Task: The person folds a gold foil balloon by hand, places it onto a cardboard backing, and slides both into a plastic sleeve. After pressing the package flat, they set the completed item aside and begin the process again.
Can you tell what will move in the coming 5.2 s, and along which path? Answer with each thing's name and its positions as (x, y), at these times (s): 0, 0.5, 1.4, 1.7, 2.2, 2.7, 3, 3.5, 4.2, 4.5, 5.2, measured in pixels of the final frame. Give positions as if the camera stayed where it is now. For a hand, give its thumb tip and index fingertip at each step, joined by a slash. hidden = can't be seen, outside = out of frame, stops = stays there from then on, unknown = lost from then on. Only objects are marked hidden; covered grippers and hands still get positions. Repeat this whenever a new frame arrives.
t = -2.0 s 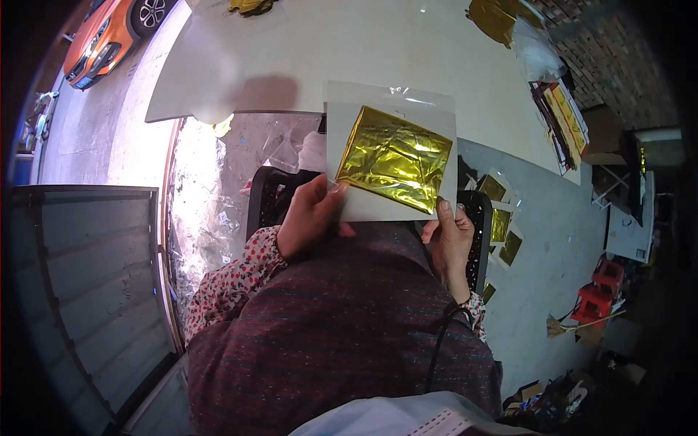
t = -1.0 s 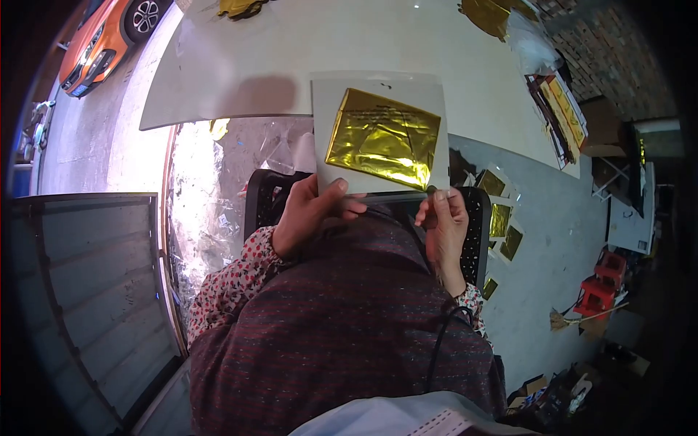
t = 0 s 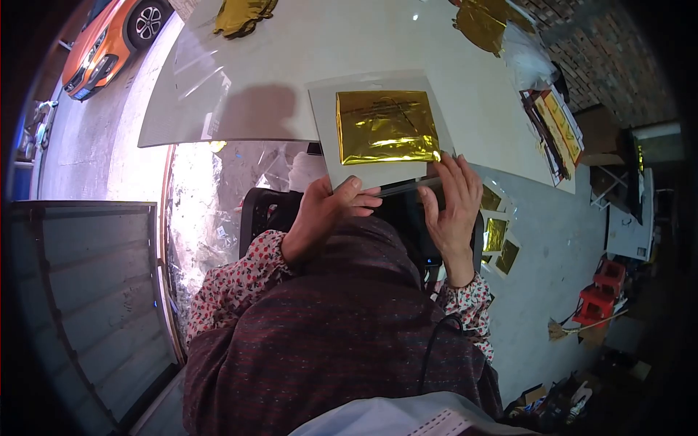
gold foil balloon on cardboard in a clear sleeve: (382, 131) (394, 113) (395, 106) (420, 139) (417, 142) (378, 176) (358, 157) (352, 160) (342, 163) (343, 159) (358, 181)
left hand: (358, 177)/(367, 176) (372, 162)/(382, 162) (368, 166)/(385, 164) (342, 160)/(381, 169) (334, 149)/(351, 150) (331, 162)/(349, 159) (319, 157)/(336, 150) (316, 158)/(332, 153) (320, 160)/(334, 151) (306, 156)/(322, 147) (323, 170)/(341, 170)
right hand: (419, 187)/(436, 164) (392, 188)/(409, 143) (448, 177)/(439, 173) (452, 172)/(445, 165) (457, 188)/(454, 178) (426, 172)/(417, 167) (449, 159)/(451, 146) (415, 153)/(401, 150) (399, 118)/(386, 122) (433, 144)/(430, 141) (412, 184)/(407, 187)

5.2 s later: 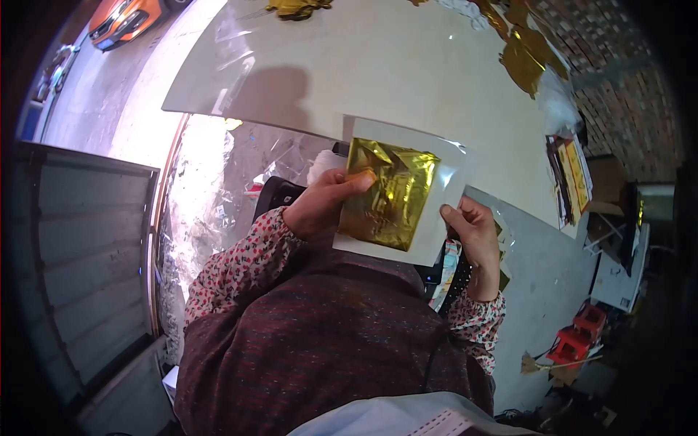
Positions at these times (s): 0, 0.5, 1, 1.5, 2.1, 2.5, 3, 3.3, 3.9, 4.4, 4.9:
gold foil balloon on cardboard in a clear sleeve: (395, 194) (387, 197) (379, 198) (395, 185) (379, 197) (375, 192) (375, 205) (378, 198) (376, 202) (371, 206) (368, 204)
left hand: (366, 177)/(381, 180) (357, 153)/(367, 167) (352, 129)/(354, 147) (360, 206)/(367, 195) (342, 129)/(346, 144) (352, 113)/(336, 136) (359, 141)/(342, 159) (349, 125)/(342, 140) (399, 150)/(395, 147) (409, 157)/(404, 151) (407, 161)/(409, 153)
right hand: (443, 206)/(438, 208) (437, 212)/(433, 217) (425, 208)/(419, 212) (440, 204)/(434, 208) (426, 203)/(425, 215) (421, 201)/(416, 208) (424, 198)/(414, 204) (428, 197)/(418, 203) (429, 199)/(421, 206) (423, 198)/(416, 206) (418, 196)/(414, 210)

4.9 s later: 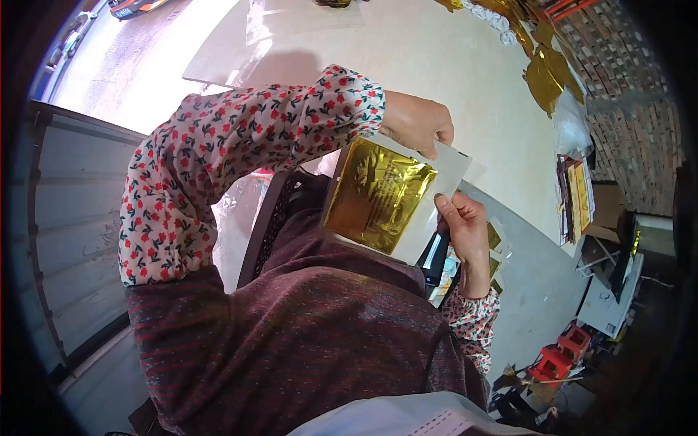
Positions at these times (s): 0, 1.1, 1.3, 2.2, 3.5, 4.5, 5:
gold foil balloon on cardboard in a clear sleeve: (387, 198) (437, 162) (456, 145) (464, 109) (477, 84) (460, 98) (458, 100)
left hand: (432, 161)/(433, 153) (372, 66)/(406, 76) (405, 193)/(419, 183) (408, 138)/(418, 113) (415, 105)/(435, 85) (441, 175)/(457, 150) (452, 182)/(476, 157)
right hand: (437, 196)/(431, 210) (483, 200)/(473, 200) (489, 194)/(481, 198) (499, 172)/(507, 155) (497, 160)/(504, 142) (490, 161)/(501, 146) (482, 165)/(498, 147)

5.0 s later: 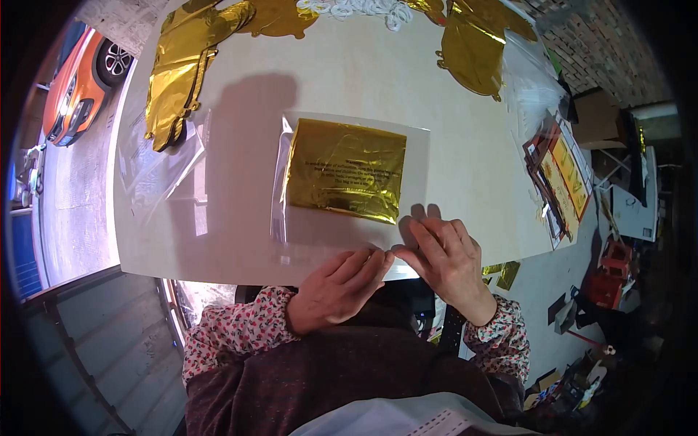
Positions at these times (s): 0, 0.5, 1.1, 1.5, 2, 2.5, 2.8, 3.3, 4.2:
gold foil balloon on cardboard in a clear sleeve: (347, 181) (332, 192) (327, 193) (310, 207) (322, 204) (325, 205) stops
left hand: (372, 287)/(388, 255) (368, 287)/(388, 264) (364, 295)/(378, 273) (290, 284)/(278, 264) (290, 271)/(276, 239) (286, 267)/(278, 251) (285, 267)/(280, 255) (290, 263)/(287, 259) (285, 255)/(280, 250)
right hand: (403, 252)/(416, 224) (400, 248)/(414, 226) (405, 249)/(407, 230) (392, 247)/(387, 229) (359, 272)/(357, 255) (360, 294)/(359, 273) (347, 297)/(342, 273) (349, 290)/(342, 269) (344, 282)/(366, 229)

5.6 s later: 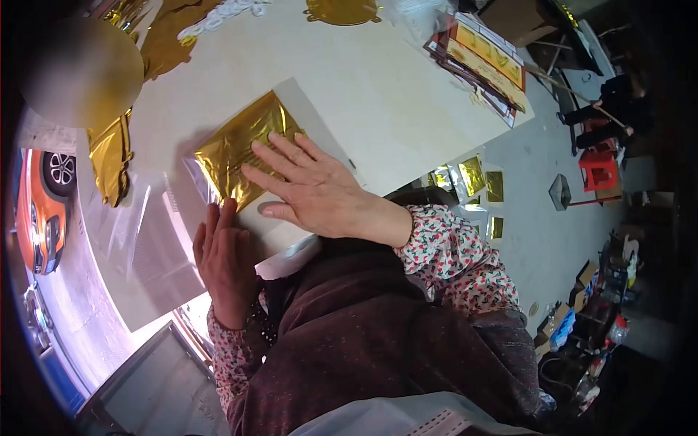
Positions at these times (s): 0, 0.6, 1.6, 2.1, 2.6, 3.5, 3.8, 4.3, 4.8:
gold foil balloon on cardboard in a clear sleeve: (260, 159) (268, 156) (259, 156) (245, 172) (257, 166) stops
thin clear plastic straw: hidden hidden hidden (339, 141) (331, 160) (327, 149) hidden hidden hidden
left hand: (241, 231)/(238, 234) (241, 226)/(240, 230) (243, 228)/(238, 228) (299, 192)/(291, 170) (298, 164)/(295, 160) (311, 172)/(304, 152) (311, 194)/(291, 158) (310, 205)/(283, 168) (308, 206)/(285, 169)
right hand: (266, 214)/(248, 168) (334, 150)/(331, 112) (416, 39)/(415, 40) (371, 150)/(358, 138) (359, 174)/(365, 170) (350, 153)/(353, 140) (340, 176)/(348, 148) (329, 176)/(341, 135) (329, 173)/(336, 139)

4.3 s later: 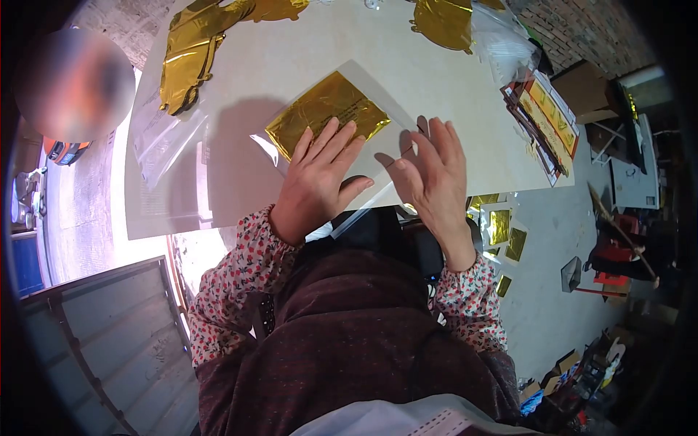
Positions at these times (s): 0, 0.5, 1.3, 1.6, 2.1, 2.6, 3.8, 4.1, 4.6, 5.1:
left hand: (369, 182)/(359, 140) (366, 183)/(359, 143) (369, 188)/(367, 147) (367, 189)/(366, 148) (367, 190)/(366, 149) (365, 193)/(367, 150) (342, 171)/(361, 146) (357, 184)/(375, 153) (385, 174)/(402, 155) (383, 175)/(400, 156)
right hand: (395, 164)/(416, 134) (396, 160)/(412, 134) (416, 135)/(418, 111) (424, 129)/(427, 104) (397, 94)/(389, 89) (391, 97)/(380, 95) (426, 147)/(417, 130) (420, 203)/(417, 188) (435, 188)/(426, 177) (445, 196)/(435, 189)

